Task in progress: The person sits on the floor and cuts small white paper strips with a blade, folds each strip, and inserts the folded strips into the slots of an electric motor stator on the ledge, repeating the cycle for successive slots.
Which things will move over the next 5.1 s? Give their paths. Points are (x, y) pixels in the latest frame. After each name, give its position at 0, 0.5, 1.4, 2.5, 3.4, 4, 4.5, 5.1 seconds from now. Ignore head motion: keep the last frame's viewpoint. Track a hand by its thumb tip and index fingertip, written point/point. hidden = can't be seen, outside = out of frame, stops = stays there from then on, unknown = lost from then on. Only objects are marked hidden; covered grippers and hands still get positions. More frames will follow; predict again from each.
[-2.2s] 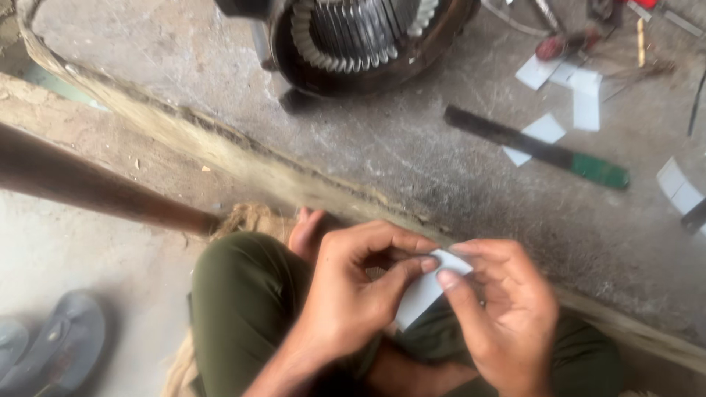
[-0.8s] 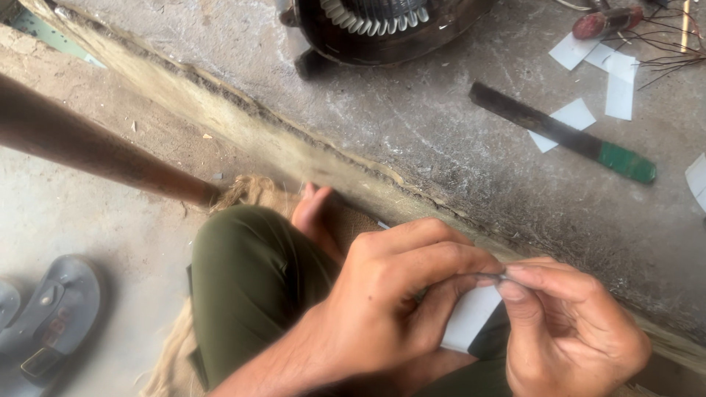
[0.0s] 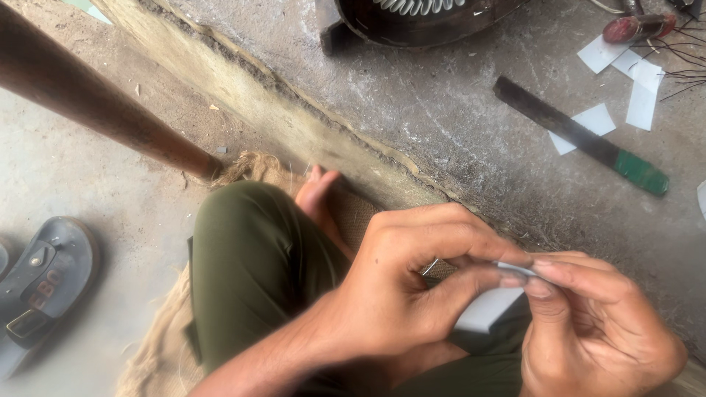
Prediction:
white paper strip: (493, 300) (499, 286) (505, 278) (435, 116) (450, 140) (454, 137) (458, 138) (450, 130)
flat metal blade with green handle: (580, 136) (580, 136) (580, 136) (578, 141) (564, 189) (567, 174) (574, 194) (618, 229)
left hand: (500, 274)/(519, 257) (495, 262)/(513, 249) (498, 254)/(520, 237) (463, 171)/(475, 160) (436, 207)/(473, 164) (445, 194)/(484, 160) (441, 189)/(458, 167) (446, 192)/(466, 181)
right hand: (536, 267)/(546, 267) (530, 272)/(551, 250) (549, 249)/(558, 250) (512, 114)/(526, 96) (497, 166)/(494, 156) (503, 136)/(501, 122) (513, 174)/(502, 166) (548, 191)/(548, 180)

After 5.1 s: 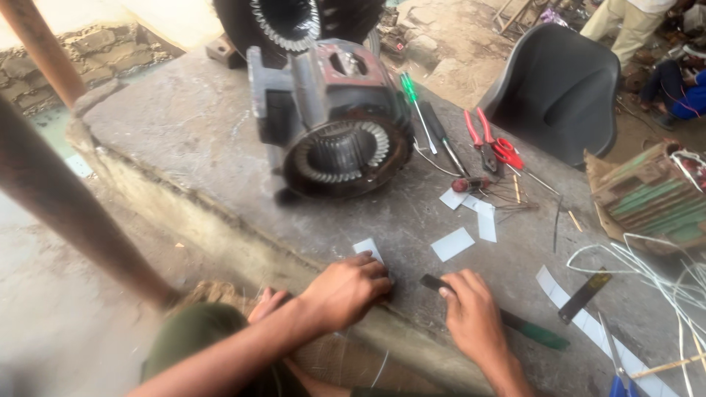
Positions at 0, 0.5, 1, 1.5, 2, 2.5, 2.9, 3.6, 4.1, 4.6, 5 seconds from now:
white paper strip: (368, 250) (391, 255) (381, 256) (387, 255) (389, 258) (391, 257) (391, 255) (406, 281) (397, 284) (373, 266) (383, 246)
flat metal blade with green handle: (496, 313) (496, 312) (477, 290) (468, 266) (473, 282) (474, 280) stops
left hand: (372, 298)/(386, 288) (364, 286)/(389, 258) (404, 332)/(402, 268) (382, 300)/(411, 267) (380, 302)/(399, 270) (388, 301)/(413, 272) (385, 301)/(412, 269) (388, 295)/(400, 282) (377, 267)/(381, 257) (356, 263)/(365, 257) (348, 243)/(357, 230)
right hand: (446, 290)/(444, 282) (446, 289)/(443, 279) (432, 270)/(424, 260) (431, 261)/(419, 252) (438, 275)/(424, 266) (434, 267)/(428, 257) (436, 259)/(431, 249) (426, 275)/(426, 263) (397, 271)/(397, 265) (376, 276)/(377, 262) (368, 249)/(373, 235)

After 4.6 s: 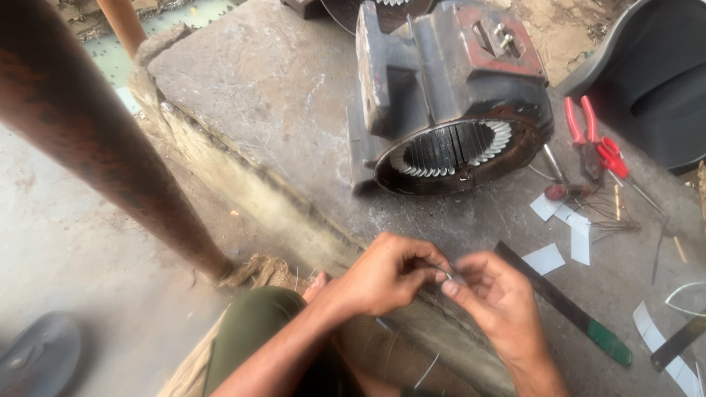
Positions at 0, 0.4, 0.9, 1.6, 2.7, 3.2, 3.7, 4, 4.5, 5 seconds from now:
white paper strip: (451, 278) (468, 259) (480, 191) (479, 184) (482, 187) (479, 180) (476, 171) (476, 169) stops
left hand: (438, 275)/(449, 270) (432, 251)/(443, 238) (411, 218)/(411, 201) (420, 224)/(420, 201) (425, 227)/(424, 205) (425, 228)/(424, 205) (429, 231)/(428, 209) (429, 231)/(428, 209) (427, 230)/(424, 210) (430, 240)/(428, 220)
right hand: (450, 286)/(451, 269) (450, 259)/(456, 243) (466, 170)/(470, 172) (471, 184)/(476, 171) (473, 188)/(485, 192) (474, 194)/(487, 196) (479, 187)/(487, 193) (477, 189)/(488, 191) (481, 185)/(489, 190) (485, 175)/(491, 183)

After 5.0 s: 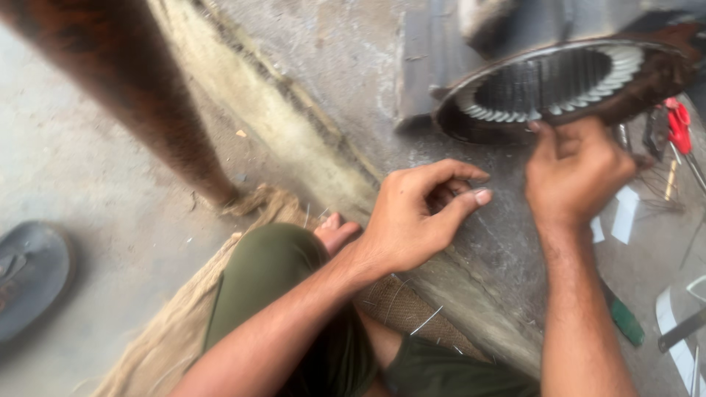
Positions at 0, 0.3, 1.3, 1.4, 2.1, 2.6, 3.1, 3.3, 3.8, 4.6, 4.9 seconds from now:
flat metal blade with green handle: (601, 292) (601, 292) (601, 292) (601, 292) (601, 292) (615, 286) (595, 280) stops
left hand: (482, 198)/(481, 175) (481, 198)/(482, 176) (487, 203)/(485, 179) (489, 202)/(486, 179) (485, 208)/(482, 176) (517, 133)/(534, 32) (497, 130)/(512, 67) (499, 117)/(513, 63) (501, 126)/(515, 65) (517, 103)/(528, 60) (508, 103)/(531, 49)
right hand: (546, 128)/(552, 139) (543, 129)/(544, 136) (545, 127)/(544, 126) (549, 128)/(548, 130) (626, 220)/(629, 222) (563, 229)/(573, 221) (514, 166)/(526, 122) (502, 162)/(512, 120) (525, 128)/(527, 123) (536, 117)/(523, 125) (532, 125)/(523, 126)

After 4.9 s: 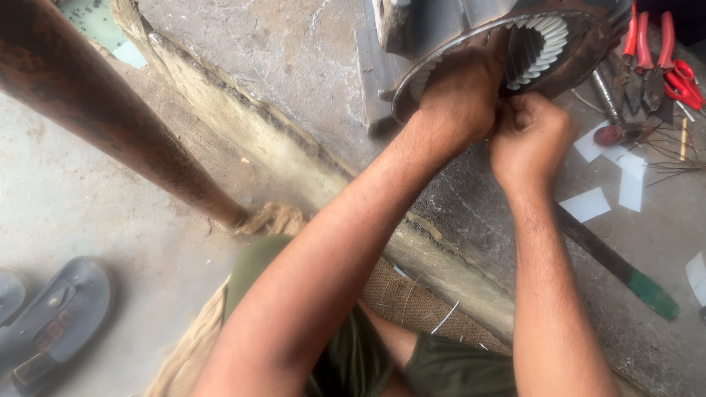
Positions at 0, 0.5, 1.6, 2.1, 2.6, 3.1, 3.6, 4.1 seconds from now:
white paper strip: (585, 205) (585, 205) (540, 320) (465, 339) (471, 362) (489, 386) (506, 375) (512, 363)
left hand: (485, 91)/(495, 37) (492, 90)/(509, 5) (486, 319)/(480, 280) (467, 321)/(478, 301) (484, 338)/(491, 323) (504, 364)/(529, 347) (518, 364)/(528, 343) (524, 372)/(536, 335)
right hand: (508, 107)/(499, 110) (517, 125)/(524, 136) (556, 285)/(554, 265) (477, 326)/(485, 310) (478, 349)/(485, 334) (516, 358)/(526, 351) (526, 358)/(537, 347) (546, 353)/(557, 347)

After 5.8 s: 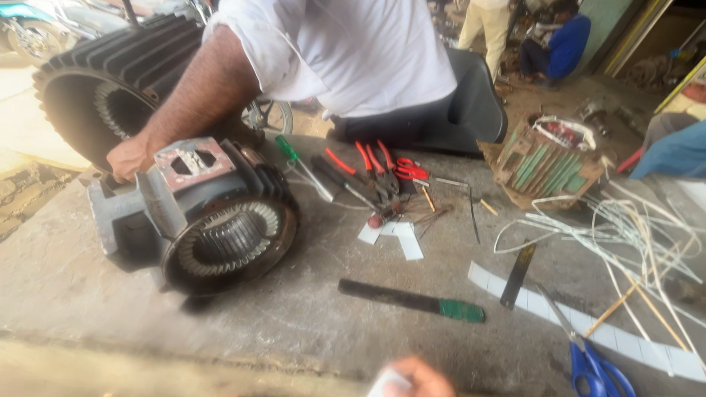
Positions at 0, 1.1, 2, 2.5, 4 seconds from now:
white paper strip: (387, 383) outside outside outside (328, 320)
right hand: (388, 385)/(387, 373) outside outside outside (376, 295)/(377, 279)

